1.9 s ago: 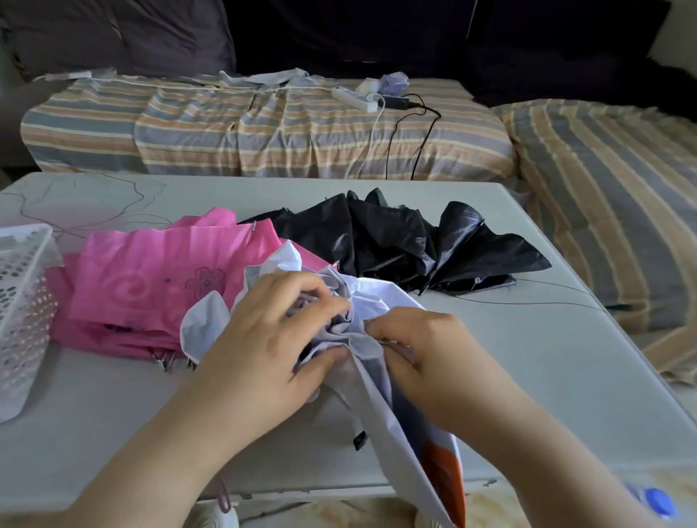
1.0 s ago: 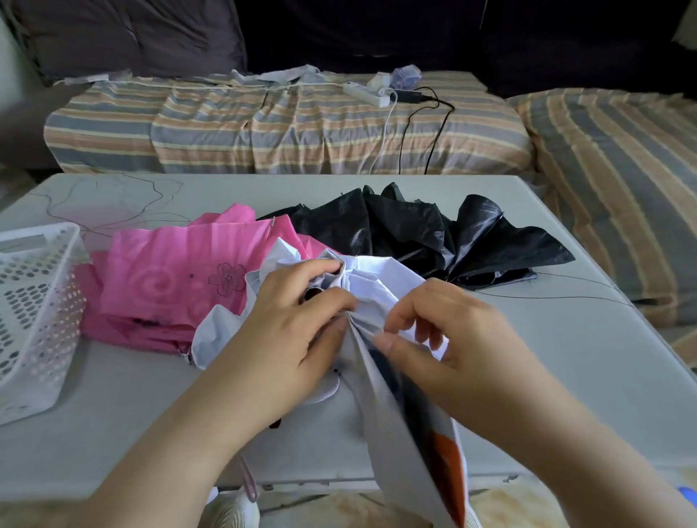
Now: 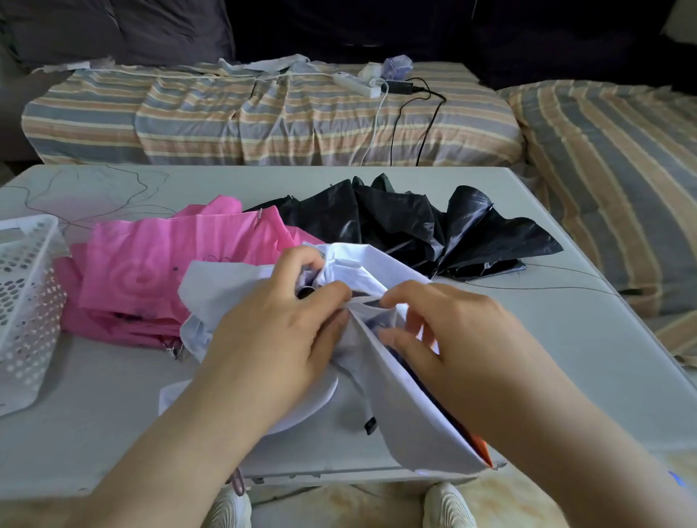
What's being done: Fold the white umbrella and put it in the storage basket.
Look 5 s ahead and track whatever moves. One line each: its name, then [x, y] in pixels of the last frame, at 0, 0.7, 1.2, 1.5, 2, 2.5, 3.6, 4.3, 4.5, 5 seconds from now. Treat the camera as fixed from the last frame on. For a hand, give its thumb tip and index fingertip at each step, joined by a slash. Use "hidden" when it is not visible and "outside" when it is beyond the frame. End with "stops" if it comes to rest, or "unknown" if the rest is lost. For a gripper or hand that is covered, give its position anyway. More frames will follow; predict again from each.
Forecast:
white folding umbrella: [332, 337] [316, 332] [307, 331] [306, 331] [308, 328] [309, 330] [321, 334] [299, 327] [297, 332] [315, 339]
left hand: [342, 310]/[340, 309] [342, 324]/[340, 319] [319, 308]/[316, 315] [316, 308]/[311, 308] [333, 319]/[327, 307] [331, 322]/[329, 313] [328, 318]/[327, 326] [296, 297]/[291, 299] [297, 300]/[292, 306] [317, 311]/[314, 315]
right hand: [379, 312]/[372, 299] [374, 343]/[355, 342] [407, 342]/[393, 352] [404, 346]/[384, 332] [347, 344]/[357, 297] [351, 332]/[348, 340] [417, 384]/[433, 393] [460, 309]/[464, 309] [433, 323]/[446, 302] [431, 358]/[433, 322]

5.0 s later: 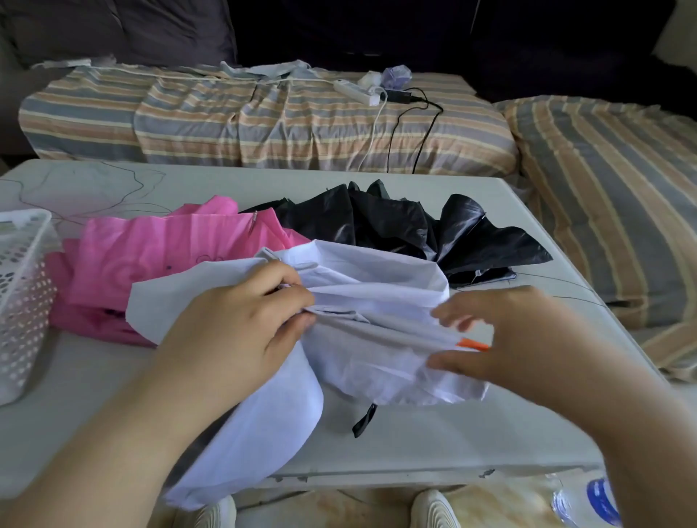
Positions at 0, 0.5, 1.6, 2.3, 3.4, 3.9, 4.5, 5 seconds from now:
white folding umbrella: [305, 340] [313, 344] [307, 350] [297, 366] [300, 373] [302, 369] [304, 369] [306, 364]
left hand: [308, 311]/[304, 316] [317, 315]/[314, 323] [324, 334]/[331, 327] [320, 357]/[332, 349] [319, 363]/[311, 311] [329, 374]/[309, 297] [324, 364]/[326, 316] [322, 362]/[322, 311]
right hand: [418, 361]/[422, 326] [371, 322]/[402, 350] [329, 335]/[318, 351] [324, 341]/[321, 315] [339, 368]/[318, 356] [323, 345]/[314, 346] [313, 349]/[337, 337] [319, 342]/[357, 272]

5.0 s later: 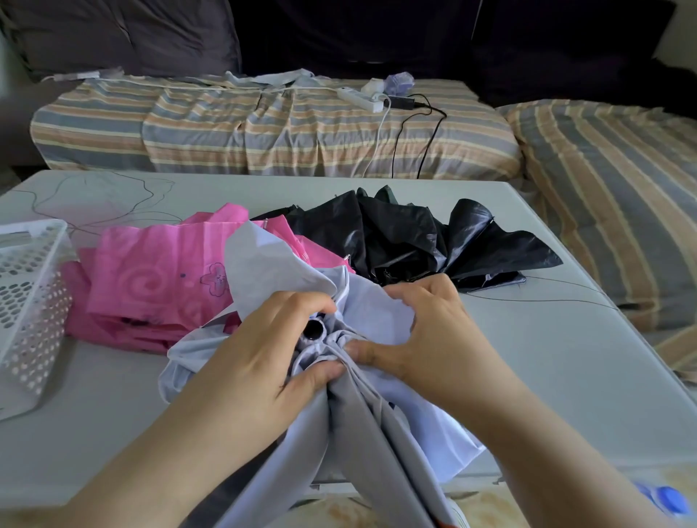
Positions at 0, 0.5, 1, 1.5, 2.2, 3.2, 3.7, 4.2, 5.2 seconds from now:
left hand: [345, 368]/[343, 317] [348, 356]/[340, 297] [342, 359]/[333, 299] [344, 368]/[346, 311] [346, 365]/[355, 345] [351, 363]/[360, 356] [356, 362]/[357, 360] [353, 358]/[351, 364] [312, 356]/[314, 366]
right hand: [338, 348]/[372, 278] [343, 349]/[355, 313] [334, 343]/[332, 297] [341, 342]/[323, 329] [349, 353]/[366, 329] [363, 354]/[328, 334] [390, 351]/[396, 352] [392, 342]/[407, 329] [407, 357]/[398, 366]

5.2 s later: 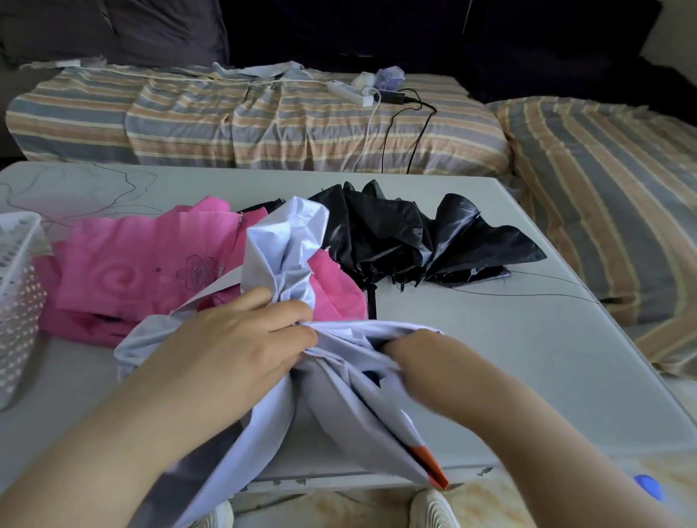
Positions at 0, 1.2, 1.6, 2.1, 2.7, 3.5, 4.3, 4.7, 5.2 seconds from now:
white folding umbrella: [296, 357] [292, 351] [297, 353] [310, 364] [296, 379] [281, 381] [296, 386] [302, 389] [305, 388]
left hand: [290, 351]/[294, 361] [288, 326]/[294, 331] [285, 326]/[299, 321] [304, 343]/[318, 315] [297, 373]/[307, 372] [303, 373]/[286, 311] [279, 373]/[317, 347] [292, 376]/[319, 357] [302, 379]/[336, 361]
right hand: [390, 352]/[381, 360] [429, 347]/[439, 278] [445, 364]/[472, 369] [360, 356]/[331, 351] [340, 397]/[316, 395] [313, 359]/[305, 350] [341, 337]/[336, 318] [333, 340]/[326, 346] [342, 364]/[330, 347]

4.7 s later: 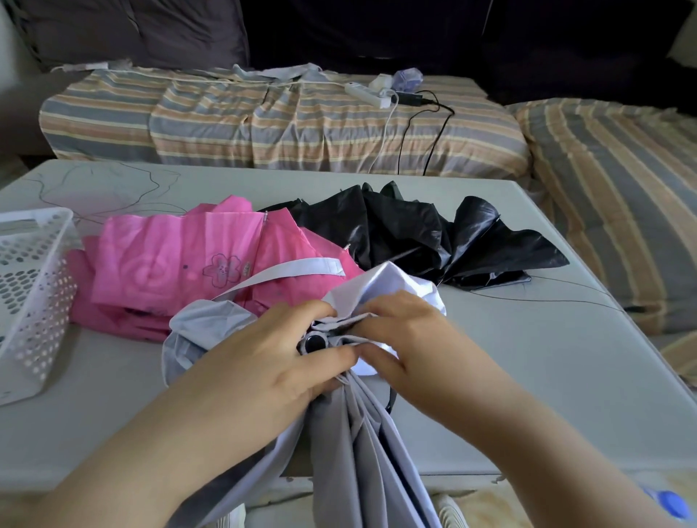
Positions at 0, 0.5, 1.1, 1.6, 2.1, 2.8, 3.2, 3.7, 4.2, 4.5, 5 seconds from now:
white folding umbrella: [325, 386] [327, 386] [337, 388] [338, 387] [338, 389] [338, 386] [337, 374] [338, 373] [335, 355] [332, 358] [344, 374]
left hand: [314, 373]/[342, 355] [323, 377]/[359, 360] [320, 385]/[352, 372] [313, 387]/[353, 365] [337, 364]/[355, 358] [311, 370]/[360, 359] [338, 326]/[342, 322] [323, 324]/[333, 319] [328, 314]/[334, 309] [318, 319]/[329, 313] [338, 328]/[345, 317]
right hand: [355, 340]/[347, 345] [364, 363]/[352, 346] [441, 322]/[436, 282] [489, 303]/[473, 291] [480, 324]/[462, 307] [442, 348]/[427, 353] [474, 289]/[475, 281] [471, 301]/[454, 328] [472, 280]/[447, 266] [483, 264]/[463, 248] [443, 308]/[434, 296]

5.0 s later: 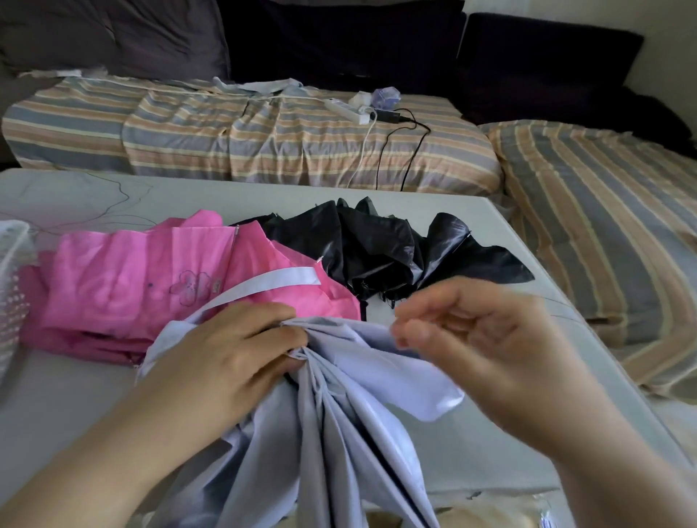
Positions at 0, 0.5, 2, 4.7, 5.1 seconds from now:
left hand: [300, 350]/[309, 338] [309, 373]/[318, 366] [333, 398]/[285, 332] [296, 409]/[316, 345] [272, 410]/[316, 341]
right hand: [397, 332]/[389, 320] [371, 373]/[365, 334] [331, 362]/[349, 375] [305, 376]/[303, 315] [308, 351]/[305, 319]

